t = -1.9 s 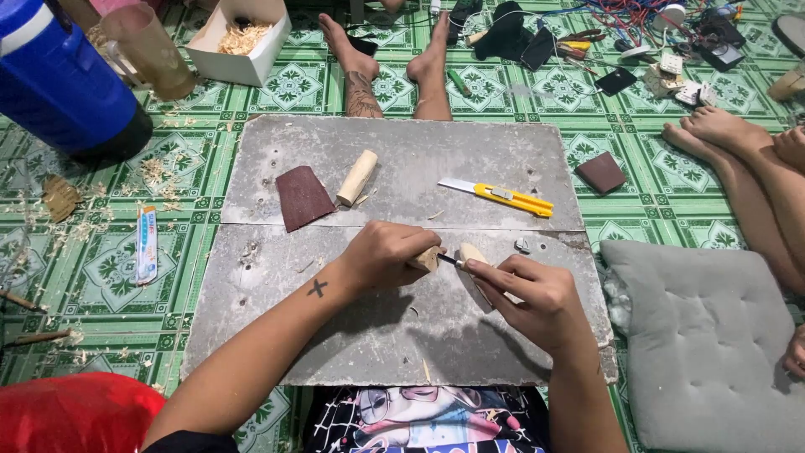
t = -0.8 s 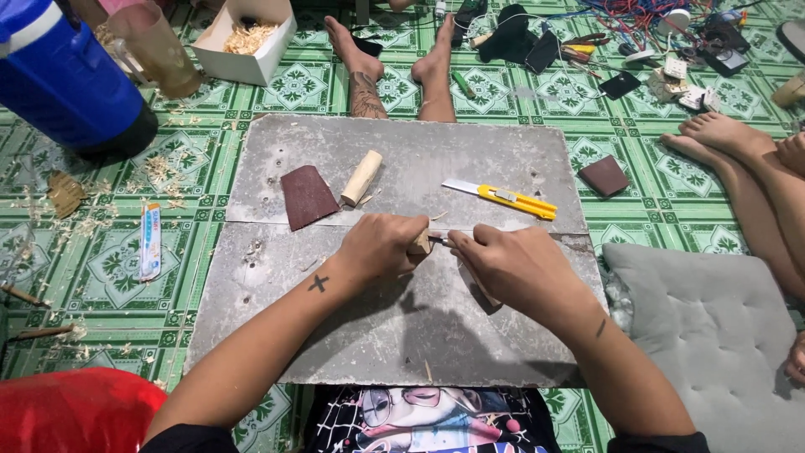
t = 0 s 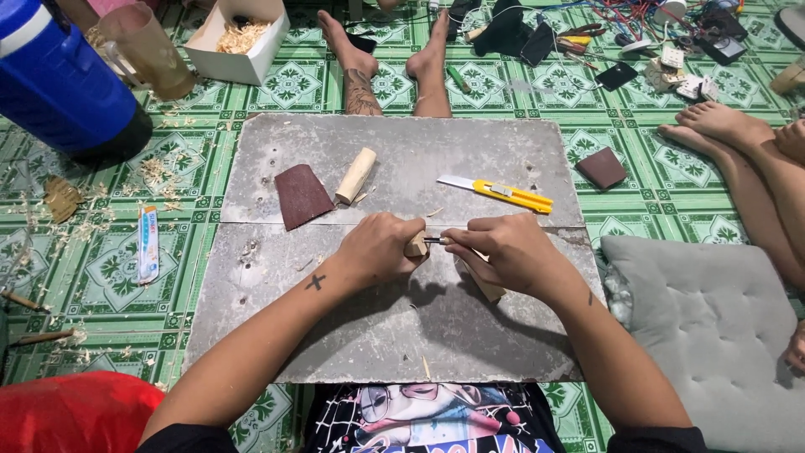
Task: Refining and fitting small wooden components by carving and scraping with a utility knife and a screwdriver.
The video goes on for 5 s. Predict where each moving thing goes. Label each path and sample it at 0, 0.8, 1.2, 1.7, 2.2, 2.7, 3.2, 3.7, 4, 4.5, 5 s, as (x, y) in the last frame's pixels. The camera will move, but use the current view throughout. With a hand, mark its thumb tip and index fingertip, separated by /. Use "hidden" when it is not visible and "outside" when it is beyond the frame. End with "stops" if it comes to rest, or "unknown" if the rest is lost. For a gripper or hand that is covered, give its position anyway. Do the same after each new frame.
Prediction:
faceted wooden block with a marked end: (415, 245) (414, 243) (414, 239) (413, 235) (425, 233) (417, 238) (399, 232) (404, 234) (408, 233) (413, 232) (416, 234)
thin wooden-handled carving tool: (447, 240) (446, 238) (445, 235) (445, 233) (448, 222) (450, 233) (453, 226) (460, 237) (447, 244) stops
left hand: (415, 254)/(409, 241) (420, 250)/(416, 242) (424, 247)/(415, 244) (425, 246)/(411, 245) (440, 239)/(421, 242) (441, 243)/(426, 242) (428, 224)/(428, 224) (429, 230)/(422, 224) (429, 235)/(430, 212) (429, 237)/(430, 215) (422, 234)/(423, 214)
right hand: (453, 246)/(444, 237) (454, 242)/(442, 234) (454, 240)/(438, 229) (455, 234)/(439, 223) (454, 223)/(439, 211) (456, 239)/(444, 222) (462, 224)/(452, 216) (460, 240)/(446, 215) (457, 244)/(441, 230) stops

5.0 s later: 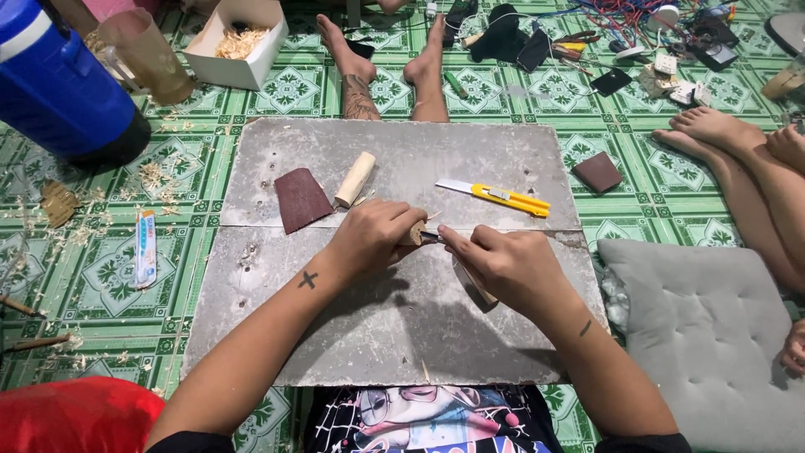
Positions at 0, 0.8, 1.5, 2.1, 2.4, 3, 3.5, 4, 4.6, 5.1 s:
faceted wooden block with a marked end: (414, 234) (412, 236) (415, 232) (420, 238) (420, 239) (415, 232) (420, 238) (422, 249) (411, 241) (407, 228)
thin wooden-handled carving tool: (443, 240) (444, 239) (444, 237) (440, 247) (442, 243) (446, 239) (450, 243) (452, 248) (457, 242) (472, 232)
left hand: (420, 234)/(421, 214) (418, 241)/(427, 213) (421, 233)/(417, 218) (410, 236)/(408, 231) (414, 245)/(413, 227) (434, 233)/(416, 228) (431, 243)/(415, 231) (444, 262)/(428, 253) (442, 251)/(436, 243) (432, 240)/(436, 214)
right hand: (460, 243)/(439, 230) (459, 244)/(442, 230) (461, 245)/(442, 224) (463, 249)/(437, 228) (455, 249)/(440, 231) (447, 244)/(433, 229) (461, 248)/(448, 232) (462, 253)/(445, 238) (469, 245)/(449, 232) (478, 238)/(463, 221)

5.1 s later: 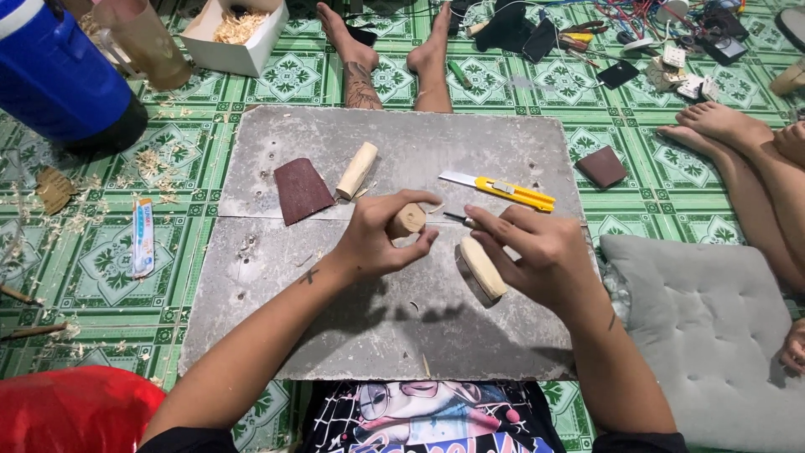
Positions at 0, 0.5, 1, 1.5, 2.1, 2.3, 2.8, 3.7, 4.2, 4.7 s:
faceted wooden block with a marked end: (407, 220) (423, 232) (423, 245) (418, 247) (418, 240) (418, 234) (415, 229) (406, 207) (399, 223) (399, 223)
thin wooden-handled carving tool: (473, 224) (456, 238) (456, 249) (449, 253) (449, 245) (447, 239) (448, 233) (464, 212) (465, 200) (465, 200)
worn grey work board: (401, 225) (401, 225) (401, 225) (401, 225) (401, 225) (401, 225) (401, 225) (401, 225) (401, 225) (385, 216)
left hand: (433, 232)/(437, 206) (438, 237)/(444, 219) (438, 253)/(437, 233) (429, 259)/(419, 239) (434, 251)/(414, 238) (436, 246)/(414, 237) (433, 241)/(412, 239) (427, 223)/(425, 191) (294, 219)/(279, 184) (238, 223)/(216, 193)
right hand: (479, 230)/(464, 213) (468, 238)/(452, 226) (467, 249)/(456, 241) (461, 253)/(448, 242) (462, 250)/(444, 235) (458, 246)/(445, 230) (457, 238)/(444, 225) (477, 217)/(469, 181) (567, 243)/(581, 216) (562, 230)/(569, 211)

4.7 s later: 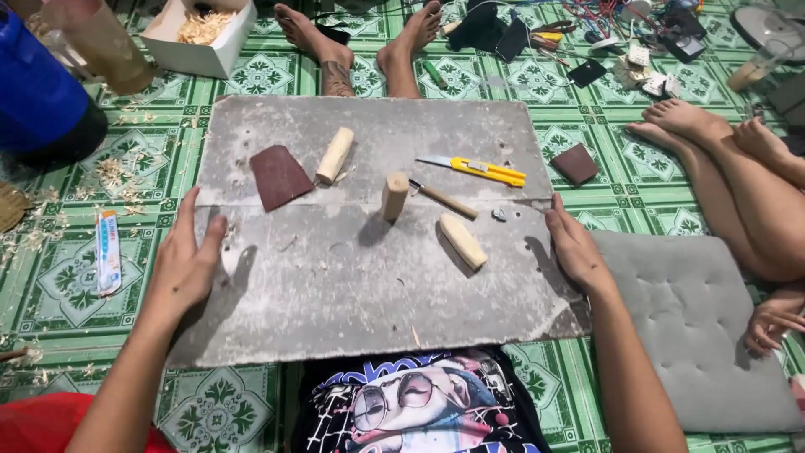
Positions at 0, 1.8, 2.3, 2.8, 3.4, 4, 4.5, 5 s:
yellow utility knife: (477, 169) (454, 96) (510, 90) (532, 93) (392, 105) (372, 122) (371, 131) (371, 138)
small grey knife end cap: (499, 215) hidden hidden hidden (435, 151) (425, 145) stops
right hand: (549, 217)/(554, 199) (498, 175)/(512, 165) (507, 169)/(520, 159) (517, 162)/(537, 151) (424, 167)/(441, 151) (415, 161)/(423, 139) (418, 157)/(424, 137) (426, 152)/(424, 142)

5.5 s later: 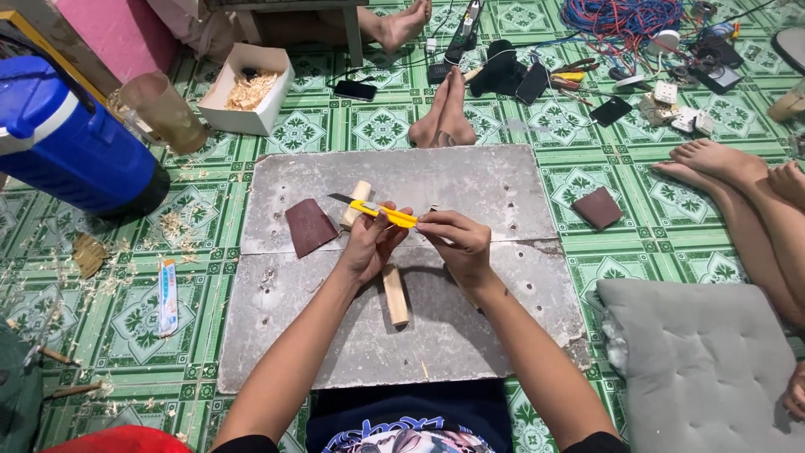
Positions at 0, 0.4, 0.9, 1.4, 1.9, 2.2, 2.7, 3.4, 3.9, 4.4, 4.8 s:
yellow utility knife: (376, 211) (370, 212) (365, 210) (365, 209) (360, 211) (362, 212) (361, 212) (361, 213) (393, 205) (460, 189) (445, 187)
left hand: (381, 211)/(390, 205) (384, 213)/(388, 203) (391, 217)/(387, 202) (389, 214)/(386, 199) (390, 215)/(384, 201) (395, 217)/(389, 204) (399, 217)/(391, 206) (401, 219)/(394, 207) (415, 233)/(402, 206) (401, 284)/(375, 271) (399, 308)/(407, 272)
right hand: (421, 224)/(415, 228) (418, 227)/(418, 223) (420, 227)/(425, 210) (419, 225)/(425, 211) (430, 217)/(427, 215) (428, 217)/(426, 216) (423, 218)/(421, 217) (424, 223)/(418, 210) (436, 226)/(431, 201) (487, 211)/(489, 193) (461, 229)/(457, 212)

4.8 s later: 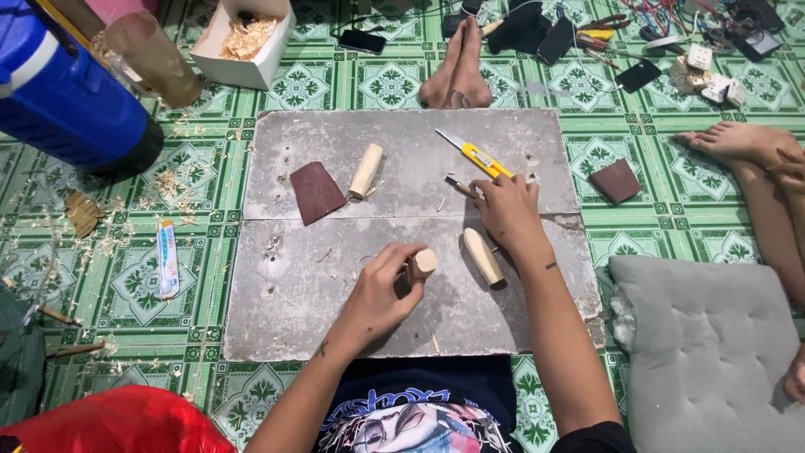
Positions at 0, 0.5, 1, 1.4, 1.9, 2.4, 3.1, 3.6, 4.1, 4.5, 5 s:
faceted wooden block with a marked end: (420, 266) (405, 268) (399, 267) (424, 310) (430, 321) (429, 327) (432, 329) (436, 330) (441, 333) (435, 324) (450, 304)
thin wooden-handled carving tool: (470, 191) (494, 206) (518, 258) (545, 288) (520, 306) (521, 313) (516, 315) (505, 302) (515, 312) (503, 300) (499, 291)
left hand: (417, 285)/(426, 248) (400, 267)/(387, 232) (387, 270)/(391, 266) (414, 312)/(442, 295) (437, 345)/(448, 321) (445, 356)/(448, 326) (458, 363)/(445, 321) (467, 349)/(446, 328) (472, 348)/(448, 328) (463, 342)/(445, 320) (476, 325)/(468, 295)
right hand: (478, 202)/(475, 183) (504, 211)/(510, 187) (526, 260)/(535, 242) (575, 256)/(575, 249) (590, 278)/(552, 315) (594, 292)/(546, 322) (587, 300)/(532, 332) (543, 270)/(524, 302) (557, 281)/(538, 321) (543, 265)/(523, 313) (505, 279)/(507, 308)

